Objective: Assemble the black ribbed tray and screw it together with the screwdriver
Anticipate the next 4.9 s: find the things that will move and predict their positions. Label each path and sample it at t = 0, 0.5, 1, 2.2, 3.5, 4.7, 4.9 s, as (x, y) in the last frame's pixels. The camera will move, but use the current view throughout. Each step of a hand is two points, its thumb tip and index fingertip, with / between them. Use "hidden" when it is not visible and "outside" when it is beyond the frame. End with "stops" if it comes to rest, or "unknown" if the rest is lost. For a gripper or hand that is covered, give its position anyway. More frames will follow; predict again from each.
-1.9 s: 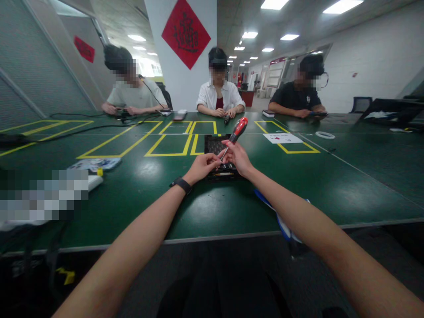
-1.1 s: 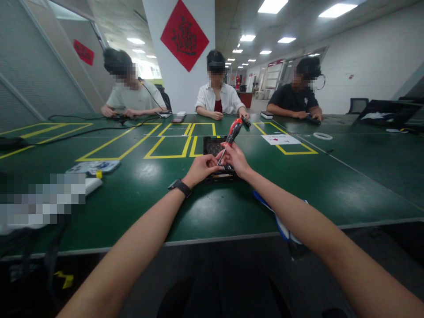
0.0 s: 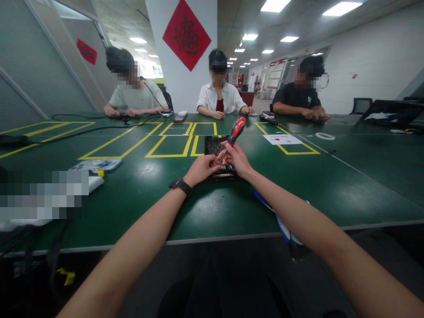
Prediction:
left hand: (223, 167)/(217, 167) (223, 166)/(219, 167) (223, 167)/(218, 166) (222, 166)/(219, 167) (224, 166)/(219, 169) (218, 158)/(220, 156) (217, 158)/(220, 157)
right hand: (226, 144)/(223, 144) (227, 143)/(223, 143) (226, 143)/(222, 144) (228, 143)/(224, 146) (229, 142)/(225, 144) (233, 142)/(232, 142) (233, 142)/(233, 142)

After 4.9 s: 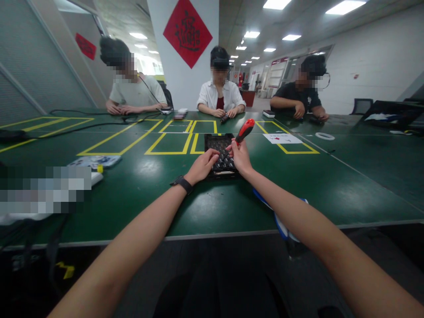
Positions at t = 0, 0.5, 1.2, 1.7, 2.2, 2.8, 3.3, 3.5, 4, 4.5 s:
red and black screwdriver: (240, 136) (243, 138) (254, 138) stops
left hand: (217, 156)/(220, 155) (216, 159)/(219, 155) (222, 161)/(223, 167) (222, 161)/(225, 168) (223, 161)/(227, 169) (223, 162)/(227, 168) (222, 160)/(226, 168) (222, 161)/(226, 168) (223, 161)/(228, 168) (220, 156)/(227, 162)
right hand: (233, 141)/(233, 141) (237, 138)/(236, 140) (249, 139)/(245, 143) stops

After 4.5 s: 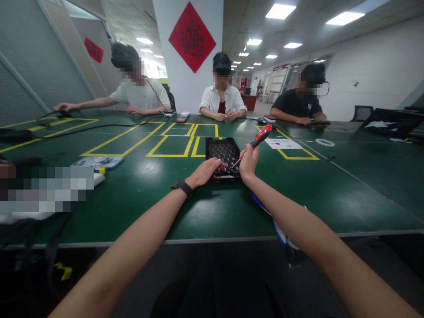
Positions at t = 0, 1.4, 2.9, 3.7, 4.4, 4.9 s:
red and black screwdriver: (256, 142) hidden (243, 140) (245, 140) (251, 141) (246, 140)
left hand: (221, 161)/(227, 167) (233, 164)/(229, 171) (234, 169)/(230, 168) stops

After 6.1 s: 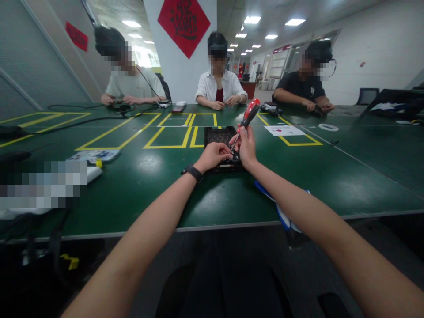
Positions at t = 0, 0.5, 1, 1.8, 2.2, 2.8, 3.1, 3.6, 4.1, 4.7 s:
red and black screwdriver: (244, 124) (240, 122) (237, 121) (243, 123) (241, 120) (243, 123) (251, 123) (252, 121) (253, 122) (244, 121)

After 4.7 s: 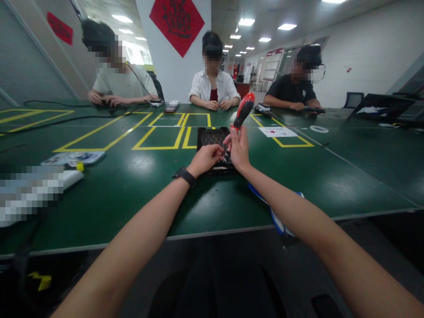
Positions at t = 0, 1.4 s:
left hand: (223, 159)/(224, 155) (222, 142)/(223, 159)

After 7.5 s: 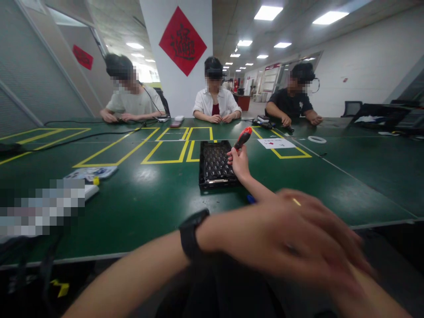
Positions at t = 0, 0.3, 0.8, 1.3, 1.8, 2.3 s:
right hand: (234, 149)/(235, 148) (234, 148)/(235, 148) (234, 147)/(235, 147) (238, 146)/(237, 147) (239, 145)/(239, 146) (241, 143)/(241, 144)

